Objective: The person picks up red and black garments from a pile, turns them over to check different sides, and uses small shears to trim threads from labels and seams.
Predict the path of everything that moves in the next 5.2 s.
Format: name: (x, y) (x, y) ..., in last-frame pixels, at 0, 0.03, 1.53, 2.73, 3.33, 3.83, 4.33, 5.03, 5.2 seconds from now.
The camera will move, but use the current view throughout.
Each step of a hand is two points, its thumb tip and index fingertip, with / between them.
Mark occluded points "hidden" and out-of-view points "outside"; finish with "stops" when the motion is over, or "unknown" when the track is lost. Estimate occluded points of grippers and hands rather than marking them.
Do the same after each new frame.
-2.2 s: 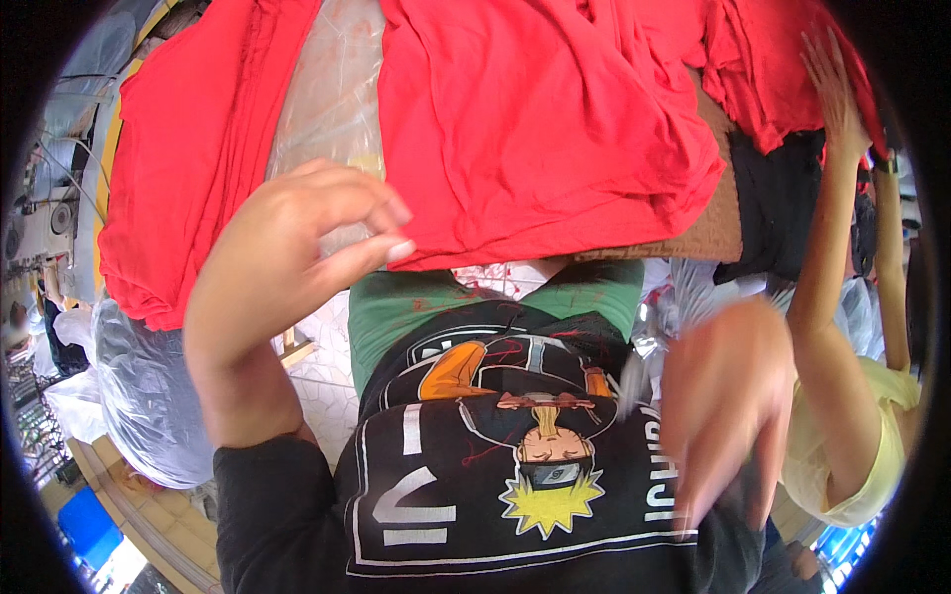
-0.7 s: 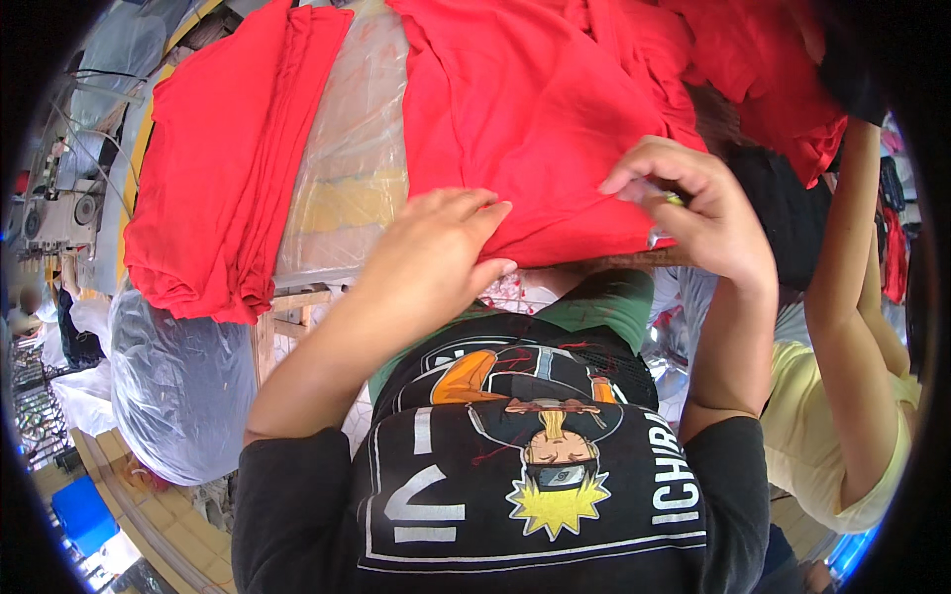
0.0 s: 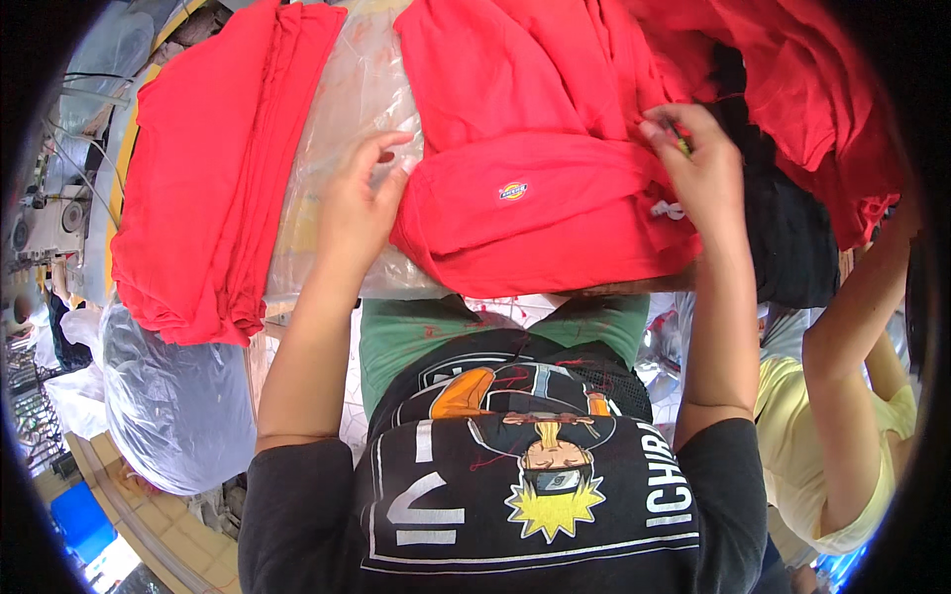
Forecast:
red tank top: (535, 163) (529, 164) (549, 155) (576, 228) (443, 60) (386, 26) outside (455, 121) (469, 120)
small thread shears: (676, 140) (680, 137) (530, 196) (662, 161) (731, 190) (619, 6) outside (656, 207) (649, 198)
left hand: (408, 166)/(408, 147) (407, 166)/(408, 146) (482, 210)/(470, 204) (466, 315)/(507, 275) (101, 173)/(114, 155) (400, 135)/(369, 95) (256, 113)/(255, 93) (555, 201)/(542, 188) (570, 193)/(558, 178)
right hand: (646, 123)/(652, 114) (649, 119)/(654, 108) (523, 207)/(527, 190) (643, 173)/(660, 147) (689, 176)/(717, 154) (606, 4)/outside outside (641, 219)/(639, 196) (634, 211)/(642, 182)

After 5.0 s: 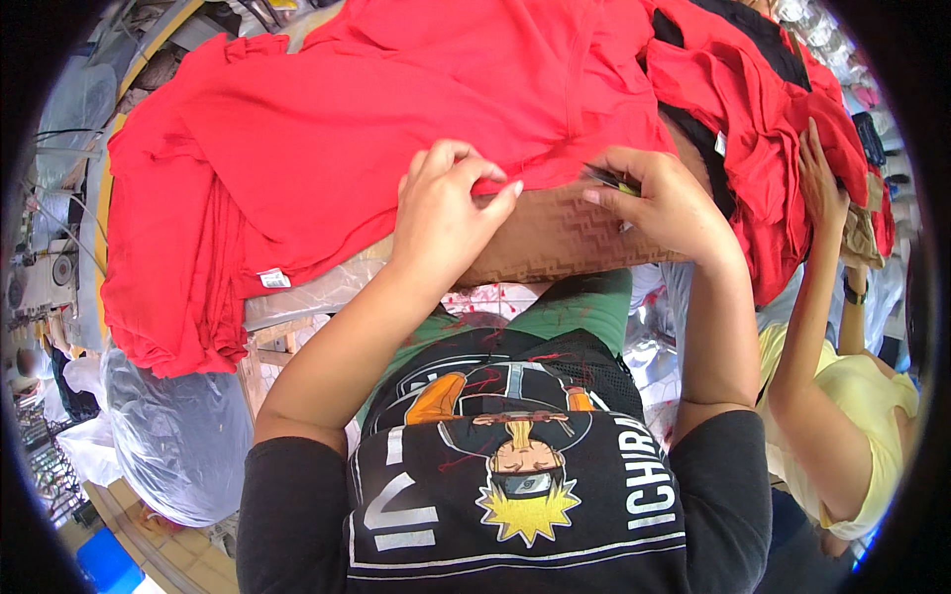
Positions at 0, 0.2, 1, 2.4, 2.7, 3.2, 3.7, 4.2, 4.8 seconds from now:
red tank top: (394, 126) (410, 122) (432, 122) (420, 126) (423, 116) (435, 113) (432, 112) (432, 112) (424, 110)
small thread shears: (614, 180) (605, 172) (564, 170) (610, 137) (614, 147) (627, 158) (616, 162) (612, 172) (595, 165)
left hand: (508, 190)/(494, 179) (525, 179)/(511, 166) (535, 222)/(540, 206) (511, 248)/(538, 217) (528, 189)/(524, 137) (538, 172)/(549, 132) (540, 168)/(549, 138) (548, 171)/(548, 141) (549, 162)/(546, 140)
right hand: (599, 195)/(595, 172) (589, 187)/(595, 157) (564, 180)/(564, 159) (578, 125)/(577, 150) (578, 138)/(560, 155) (582, 158)/(576, 155) (568, 158)/(572, 138) (572, 164)/(579, 140) (586, 169)/(583, 143)

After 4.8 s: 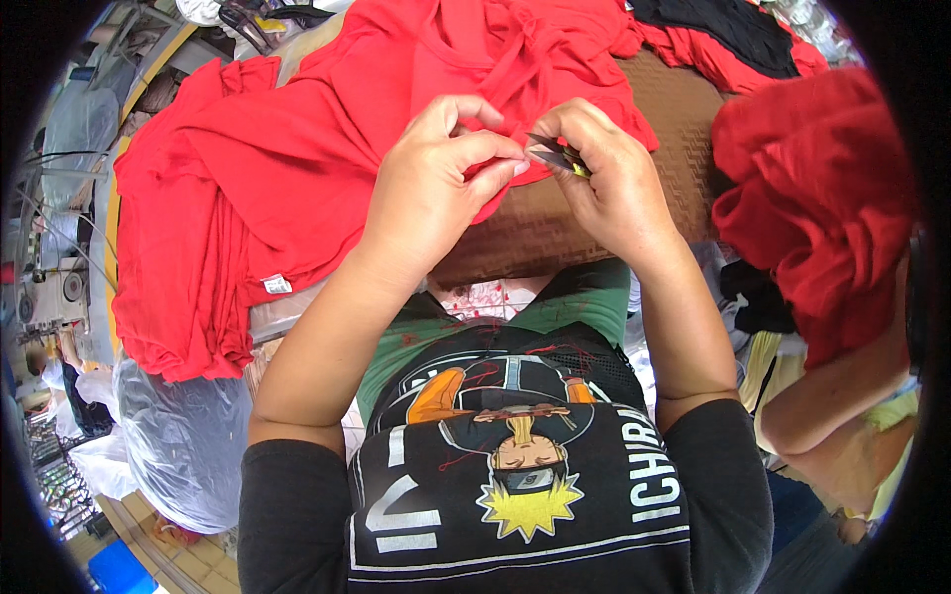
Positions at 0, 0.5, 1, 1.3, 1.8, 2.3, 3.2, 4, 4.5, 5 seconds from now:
red tank top: (394, 122) (386, 123) (383, 126) (380, 129) (399, 128) (396, 133) (375, 131) stops
small thread shears: (560, 156) (565, 170) (555, 173) (579, 162) (698, 178) (565, 187) (573, 125) (561, 174) (578, 114) (557, 180)
left hand: (514, 158)/(511, 138) (497, 154)/(496, 149) (500, 158)/(500, 149) (540, 229)/(518, 217) (521, 246)/(539, 174) (531, 242)/(531, 171) (463, 193)/(488, 153) (470, 168)/(479, 136) (475, 178)/(475, 166) (471, 170)/(474, 171)
right hand: (553, 161)/(545, 136) (562, 182)/(571, 156) (549, 186)/(560, 163) (573, 178)/(584, 153) (684, 203)/(690, 161) (546, 210)/(553, 191) (535, 146)/(523, 139) (521, 182)/(515, 158) (526, 127)/(529, 118) (529, 203)/(539, 180)

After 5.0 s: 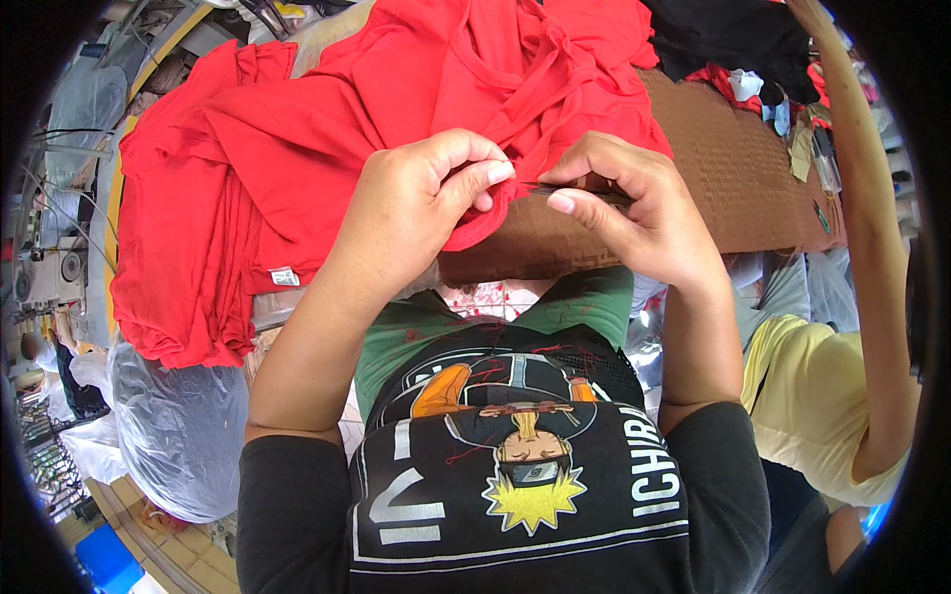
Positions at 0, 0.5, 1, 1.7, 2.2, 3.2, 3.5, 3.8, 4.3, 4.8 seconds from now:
red tank top: (404, 122) (408, 124) (449, 98) (380, 120) (442, 54) (484, 150) (490, 118) (486, 113) (459, 121) (461, 131)
small thread shears: (582, 186) (563, 199) (677, 202) (678, 331) (696, 73) (722, 154) (617, 184) (643, 169) (730, 129) (658, 140)
left hand: (497, 169)/(499, 170) (511, 189)/(518, 183) (484, 241)/(468, 232) (525, 69)/(501, 27) (535, 70)/(516, 60) (501, 358)/(510, 335) (469, 242)/(479, 185) (406, 192)/(418, 146) (414, 216)/(398, 170) (433, 251)/(425, 249)
right hand: (554, 206)/(565, 184) (552, 219)/(557, 194) (643, 228)/(663, 180) (656, 367)/(632, 353) (665, 21)/(670, 36) (681, 169)/(678, 139) (606, 195)/(598, 172) (598, 195)/(608, 165) (687, 107)/(691, 95) (647, 134)/(647, 121)

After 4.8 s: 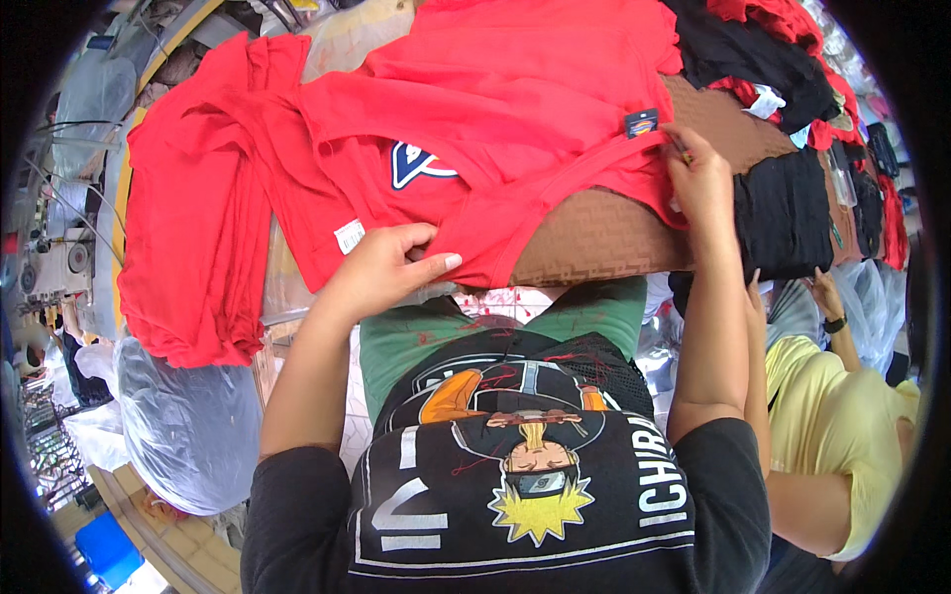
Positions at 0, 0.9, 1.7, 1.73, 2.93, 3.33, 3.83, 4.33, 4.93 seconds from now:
red tank top: (483, 134) (476, 126) (490, 145) (491, 145) (496, 137) (500, 134) (498, 134) (499, 131) (497, 167)
small thread shears: (681, 150) (560, 223) (572, 274) (575, 273) (622, 179) (601, 229) (597, 230) (606, 223) (631, 194)
left hand: (451, 255)/(442, 252) (488, 237)/(479, 189) (390, 181)/(417, 178) (386, 184)/(414, 179) (553, 202)/(550, 197) (548, 184)/(551, 189) (551, 187)/(552, 190) (554, 186)/(555, 188) (423, 384)/(406, 359)
right hand: (669, 144)/(670, 130) (534, 230)/(541, 208) (569, 282)/(560, 258) (567, 280)/(561, 255) (565, 189)/(579, 175) (583, 244)/(593, 219) (578, 245)/(588, 222) (585, 239)/(595, 220) (613, 210)/(626, 184)

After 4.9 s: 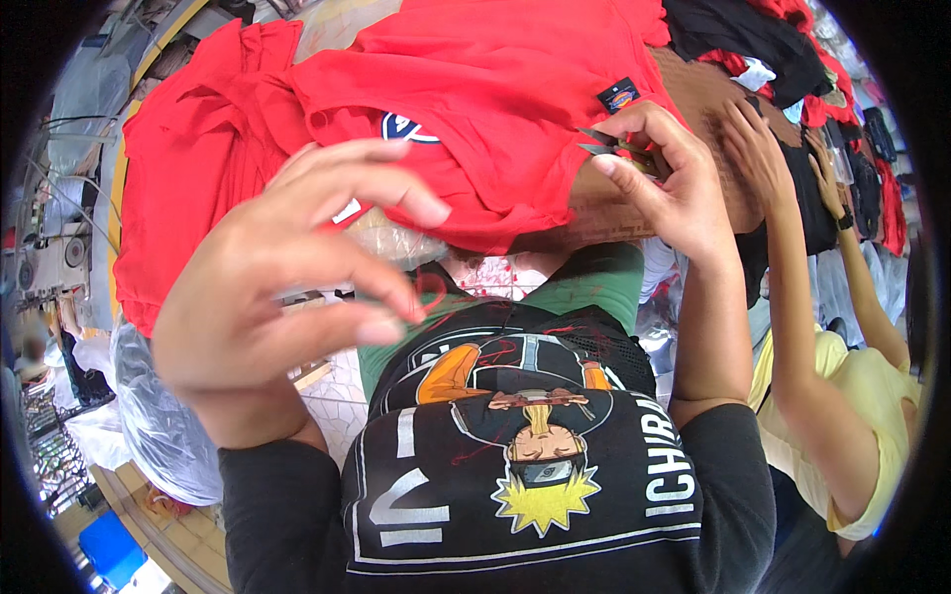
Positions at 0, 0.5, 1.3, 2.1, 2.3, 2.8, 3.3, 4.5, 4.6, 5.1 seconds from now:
red tank top: (475, 111) (475, 111) (456, 126) (472, 125) (468, 126) (468, 118) (481, 118) stops
small thread shears: (617, 147) (620, 195) (593, 212) (544, 212) (584, 216) (696, 213) (749, 196) (593, 196) (590, 199) (582, 205)
left hand: (396, 321)/(384, 306) (407, 243)/(407, 198) (384, 239)/(367, 226) (338, 401)/(325, 393) (365, 308)/(348, 301) (507, 227)/(510, 209) (522, 245)/(513, 230) (522, 195)/(528, 191) (519, 193)/(527, 190) (528, 202)/(536, 199)
right hand: (599, 163)/(611, 138) (575, 228)/(580, 185) (574, 230)/(574, 213) (542, 220)/(529, 205) (563, 239)/(554, 218) (691, 225)/(653, 177) (721, 198)/(703, 151) (573, 220)/(568, 188) (573, 220)/(567, 193) (565, 228)/(559, 206)

